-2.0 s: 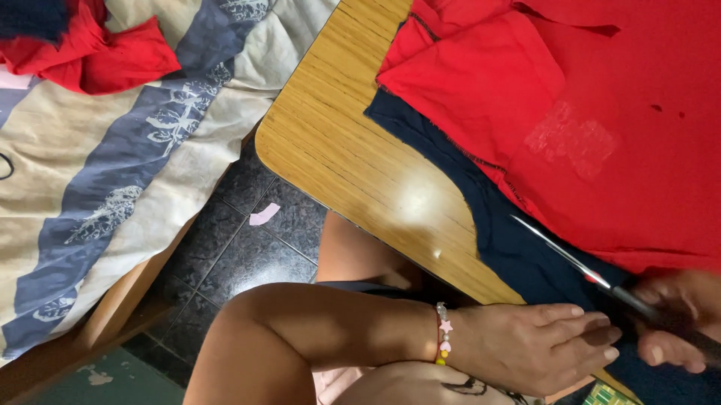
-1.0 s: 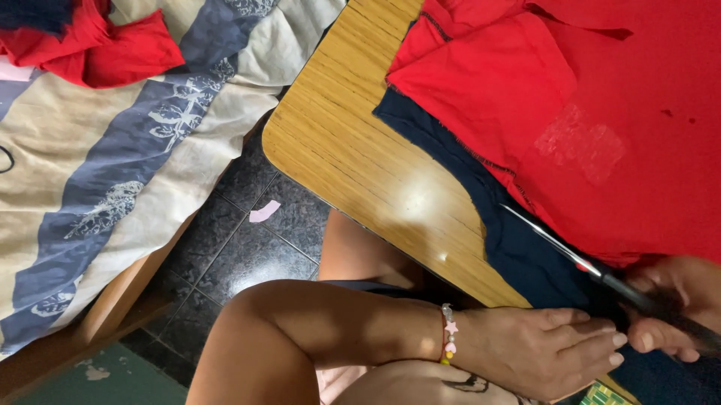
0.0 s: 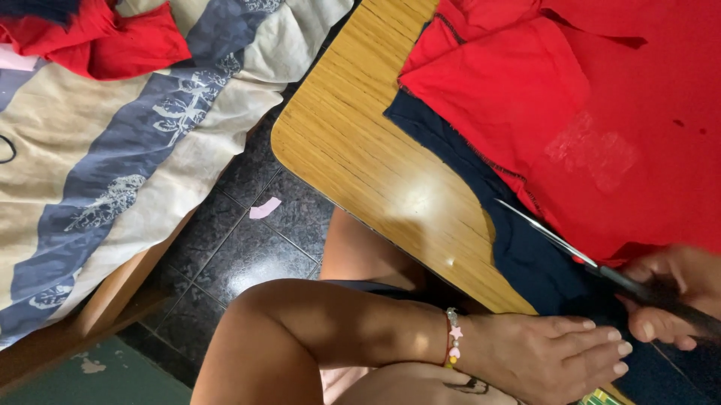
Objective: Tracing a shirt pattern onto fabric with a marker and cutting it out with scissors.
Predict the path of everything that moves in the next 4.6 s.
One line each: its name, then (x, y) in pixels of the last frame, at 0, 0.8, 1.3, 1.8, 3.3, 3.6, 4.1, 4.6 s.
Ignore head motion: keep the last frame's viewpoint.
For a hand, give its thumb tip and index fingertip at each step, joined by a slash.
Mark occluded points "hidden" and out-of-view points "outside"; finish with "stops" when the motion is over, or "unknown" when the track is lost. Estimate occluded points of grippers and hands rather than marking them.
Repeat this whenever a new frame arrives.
black-handled scissors: (602, 271) (594, 265) (588, 264) (649, 350) (548, 299) (548, 299) (537, 296) (533, 296)
left hand: (592, 387)/(625, 367) (591, 385)/(624, 370) (592, 385)/(625, 367) (526, 276)/(524, 245) (481, 249)/(493, 230) (477, 241)/(491, 230) (488, 268)/(504, 222) (495, 252)/(510, 192)
right hand: (623, 329)/(654, 328) (612, 325)/(650, 319) (600, 319)/(631, 316) (713, 378)/(706, 375) (533, 343)/(541, 375) (537, 346)/(549, 367) (522, 342)/(547, 369) (517, 342)/(541, 368)

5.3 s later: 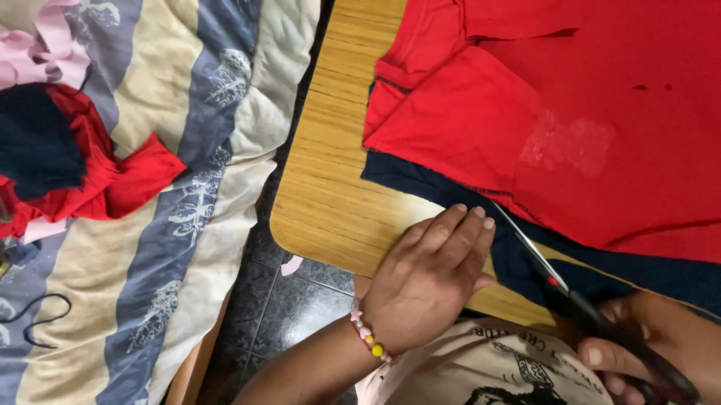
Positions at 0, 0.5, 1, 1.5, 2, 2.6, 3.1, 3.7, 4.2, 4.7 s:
black-handled scissors: (567, 294) (577, 290) (580, 279) (576, 269) (579, 264) (582, 260) (582, 253) (587, 245) (596, 239) (581, 235)
left hand: (496, 280)/(490, 227) (490, 277)/(485, 229) (489, 278)/(482, 228) (488, 282)/(480, 230) (488, 282)/(480, 230) (487, 283)/(480, 231) (487, 282)/(479, 232) (484, 278)/(476, 231) stops
right hand: (571, 343)/(604, 369) (582, 336)/(613, 371) (593, 329)/(629, 355) (587, 322)/(633, 355) (593, 325)/(625, 334) (598, 320)/(629, 327) (596, 311)/(641, 319) (601, 298)/(629, 289) (620, 299)/(636, 292) (597, 294)/(623, 283)

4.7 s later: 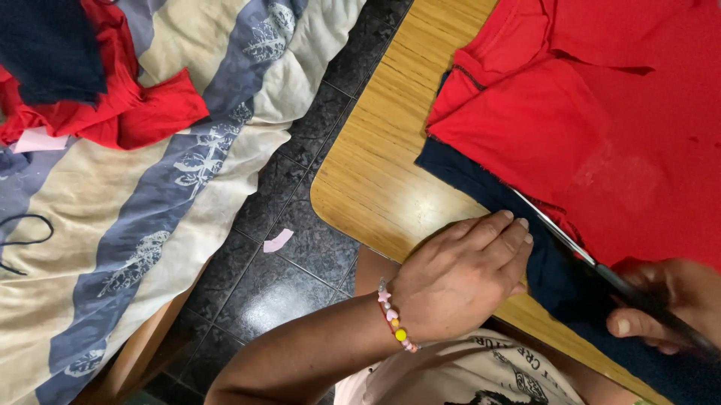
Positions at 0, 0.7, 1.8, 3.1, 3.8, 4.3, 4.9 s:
black-handled scissors: (597, 267) (595, 256) (589, 241) (570, 217) (564, 209) (555, 200) (550, 191)
left hand: (527, 282)/(530, 237) (516, 272)/(530, 236) (520, 277)/(527, 244) (510, 278)/(524, 245) (510, 280)/(524, 250) (505, 279)/(520, 252) (506, 273)/(518, 249)
right hand: (602, 325)/(627, 319) (604, 309)/(629, 301) (606, 296)/(616, 289) (586, 268)/(613, 270) (585, 262)/(617, 270) (581, 250)/(608, 256) (573, 241)/(608, 244)

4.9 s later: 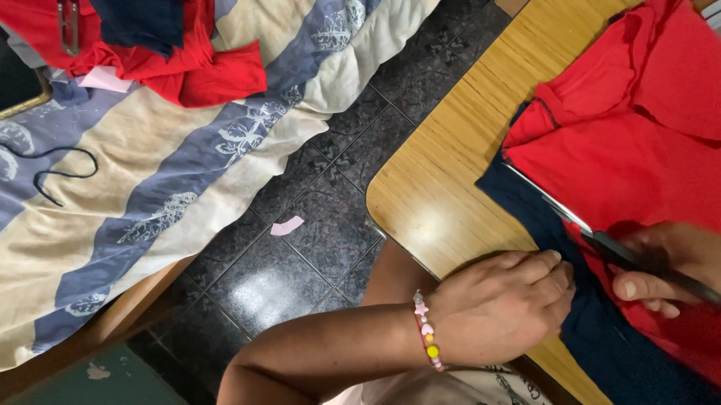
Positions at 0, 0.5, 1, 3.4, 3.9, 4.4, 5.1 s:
black-handled scissors: (593, 235) (590, 225) (585, 217) hidden hidden outside outside
red T-shirt: (667, 182) (667, 182) (667, 182) (667, 182) (667, 182) (667, 182) outside
large navy fabric piece: hidden hidden hidden (659, 370) (659, 370) (659, 370) (655, 385)
navy fabric strip: (591, 330) (591, 330) (591, 330) (547, 378) (201, 93) hidden hidden
left hand: (558, 306)/(572, 285) (557, 303)/(570, 286) (557, 304)/(566, 292) (507, 343)/(518, 332) unknown
right hand: (608, 289)/(641, 300) (611, 279)/(635, 282) (608, 269)/(626, 264) unknown

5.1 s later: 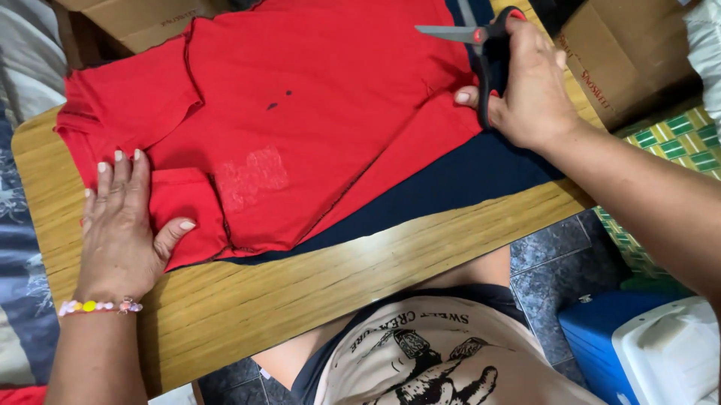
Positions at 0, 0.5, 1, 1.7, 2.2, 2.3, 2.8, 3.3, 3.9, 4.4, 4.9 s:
black-handled scissors: (487, 45) (505, 37) (664, 213) (582, 295) (582, 282) (576, 274) (565, 253) (560, 244) stops
large navy fabric piece: (456, 180) (468, 191) (498, 173) stops
left hand: (192, 220)/(140, 152) (188, 221)/(137, 153) (370, 234)/(387, 99) (478, 268)/(514, 176) (476, 277)/(516, 177) (476, 279)/(516, 179) (480, 278)/(522, 197) (477, 273)/(521, 194) (475, 275)/(522, 194) stops
right hand: (457, 95)/(503, 26) (474, 92)/(520, 22) (716, 310)/(697, 281) (588, 350)/(595, 359) (602, 332)/(592, 352) (593, 330)/(584, 343) (560, 302)/(565, 310) (553, 289)/(567, 303) (552, 290)/(566, 302) (558, 286)/(572, 305) (558, 285)/(573, 305)

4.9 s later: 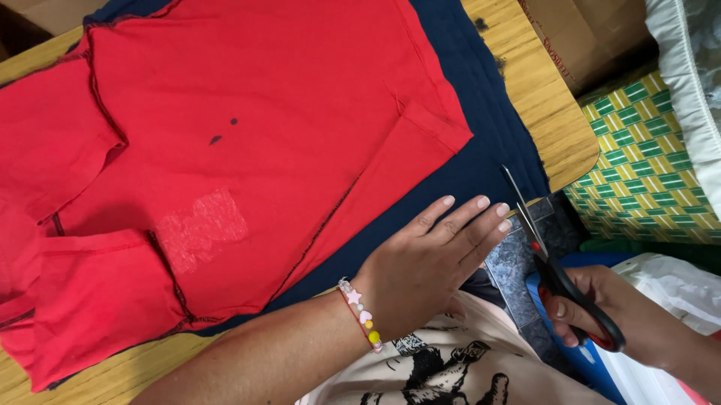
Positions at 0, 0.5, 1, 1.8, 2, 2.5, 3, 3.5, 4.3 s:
black-handled scissors: (541, 252) (538, 245) (535, 237) (532, 227) (530, 224) (531, 217) (530, 213) (526, 205) (526, 193)
left hand: (463, 308)/(509, 226) (469, 298)/(509, 228) (461, 315)/(509, 229) (466, 310)/(508, 229) (475, 284)/(507, 228) (467, 308)/(507, 228) (464, 318)/(507, 228) stops
right hand: (544, 300)/(559, 317) (540, 295)/(553, 309) (541, 289)/(550, 303) (536, 275)/(550, 294) (532, 272)/(552, 294) (533, 263)/(549, 292) (533, 260)/(553, 282) (530, 250)/(547, 277) (532, 237)/(548, 264)

